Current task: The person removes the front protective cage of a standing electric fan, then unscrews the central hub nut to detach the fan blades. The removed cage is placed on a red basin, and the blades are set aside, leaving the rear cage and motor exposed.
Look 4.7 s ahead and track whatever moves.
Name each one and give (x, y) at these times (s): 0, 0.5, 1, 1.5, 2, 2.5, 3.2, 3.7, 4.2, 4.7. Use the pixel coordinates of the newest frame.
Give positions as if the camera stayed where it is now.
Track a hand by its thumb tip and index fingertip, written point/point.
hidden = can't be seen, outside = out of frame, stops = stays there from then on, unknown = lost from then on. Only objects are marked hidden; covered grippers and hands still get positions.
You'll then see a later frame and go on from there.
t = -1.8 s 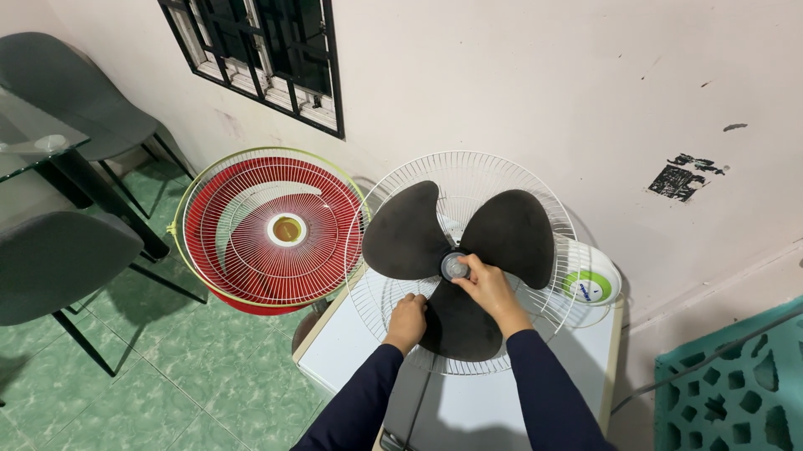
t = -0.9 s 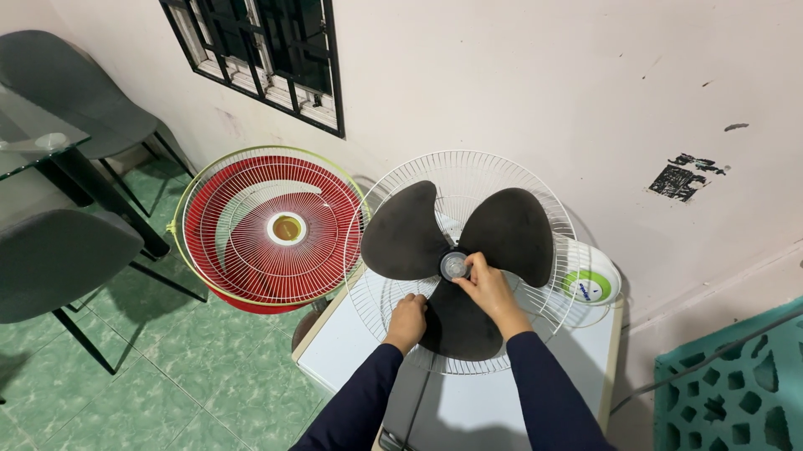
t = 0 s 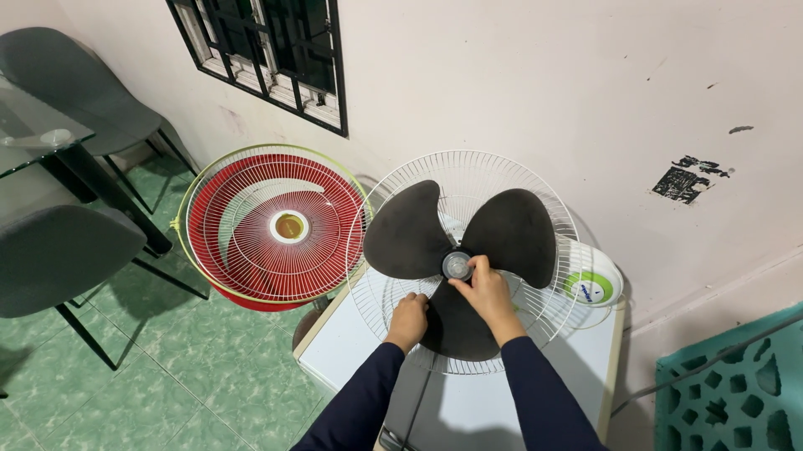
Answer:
left hand: (424, 306)/(425, 305) (424, 303)/(423, 295) (414, 268)/(410, 267) (407, 275)/(390, 228) (408, 280)/(385, 229) (395, 270)/(373, 235) stops
right hand: (450, 280)/(470, 264) (458, 281)/(454, 257) (453, 279)/(461, 259) (460, 284)/(457, 253) (449, 279)/(468, 259) (451, 280)/(461, 262) (456, 280)/(454, 259) (461, 283)/(454, 251) (449, 281)/(468, 257) (452, 277)/(469, 262)

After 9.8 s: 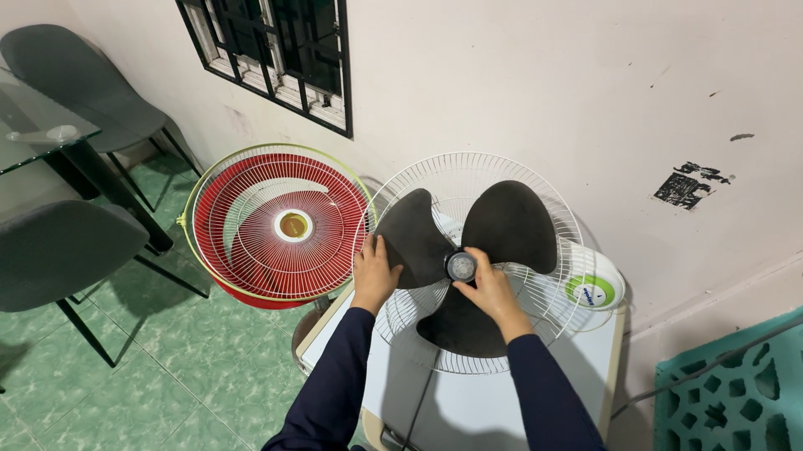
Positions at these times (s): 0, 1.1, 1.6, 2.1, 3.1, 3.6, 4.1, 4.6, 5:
left hand: (399, 270)/(377, 236) (398, 269)/(376, 235) (398, 268)/(376, 235) (397, 268)/(376, 235) (442, 284)/(446, 257) (442, 287)/(445, 265) (437, 269)/(448, 250) (452, 261)/(468, 239) (445, 263)/(465, 241)
right hand: (457, 284)/(469, 252) (459, 281)/(464, 257) (461, 286)/(457, 253) (457, 286)/(468, 250) (455, 277)/(477, 259) (455, 280)/(476, 261) (453, 280)/(475, 269) (450, 274)/(477, 272) (466, 282)/(463, 260)

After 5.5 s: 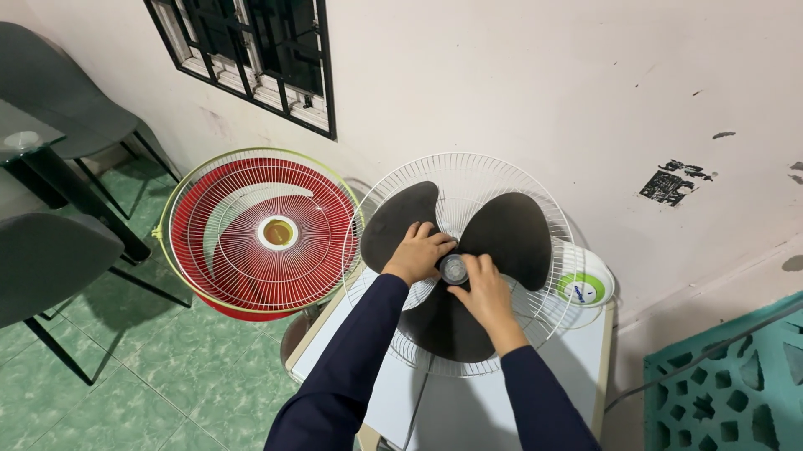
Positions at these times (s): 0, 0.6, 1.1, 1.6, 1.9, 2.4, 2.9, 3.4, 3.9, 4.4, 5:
left hand: (434, 275)/(454, 243) (436, 274)/(454, 243) (436, 277)/(451, 243) (438, 277)/(449, 243) (438, 278)/(445, 244) (430, 282)/(433, 254) stops
right hand: (452, 290)/(463, 263) (442, 279)/(465, 265) (447, 281)/(459, 261) (456, 284)/(449, 260) (445, 278)/(464, 269) (441, 273)/(472, 262) (440, 267)/(462, 262) (451, 282)/(454, 262) (449, 262)/(471, 274) (443, 281)/(451, 262) (458, 274)/(472, 285)

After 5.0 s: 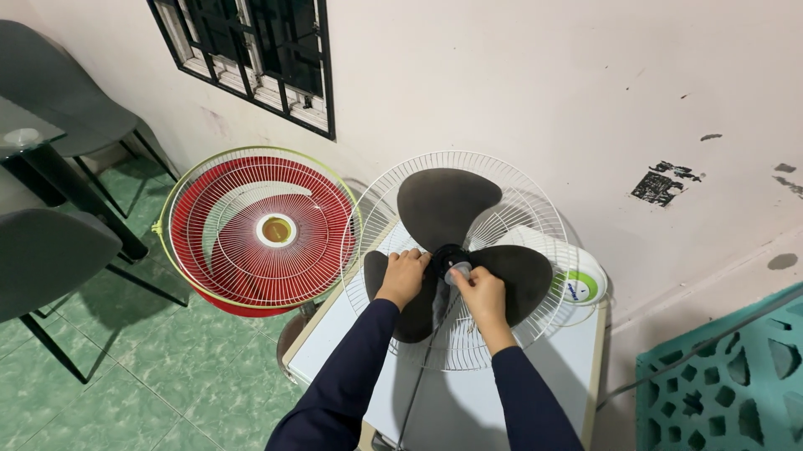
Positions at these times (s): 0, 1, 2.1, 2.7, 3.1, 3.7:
translucent gray hub nut: (458, 273) (444, 251) (309, 226) (298, 221) stops
black three-blade fan propeller: (448, 262) (458, 266) (483, 258) (483, 258) (470, 263) (465, 264)
left hand: (419, 274)/(429, 255) (417, 290)/(424, 264) (335, 310)/(333, 283) (386, 281)/(390, 254) (453, 279)/(436, 249) (461, 275)/(442, 259)
right hand: (455, 274)/(469, 285) (457, 265)/(450, 254) (325, 242)/(327, 233) (421, 245)/(423, 237) (513, 266)/(517, 257) (513, 258)/(512, 250)

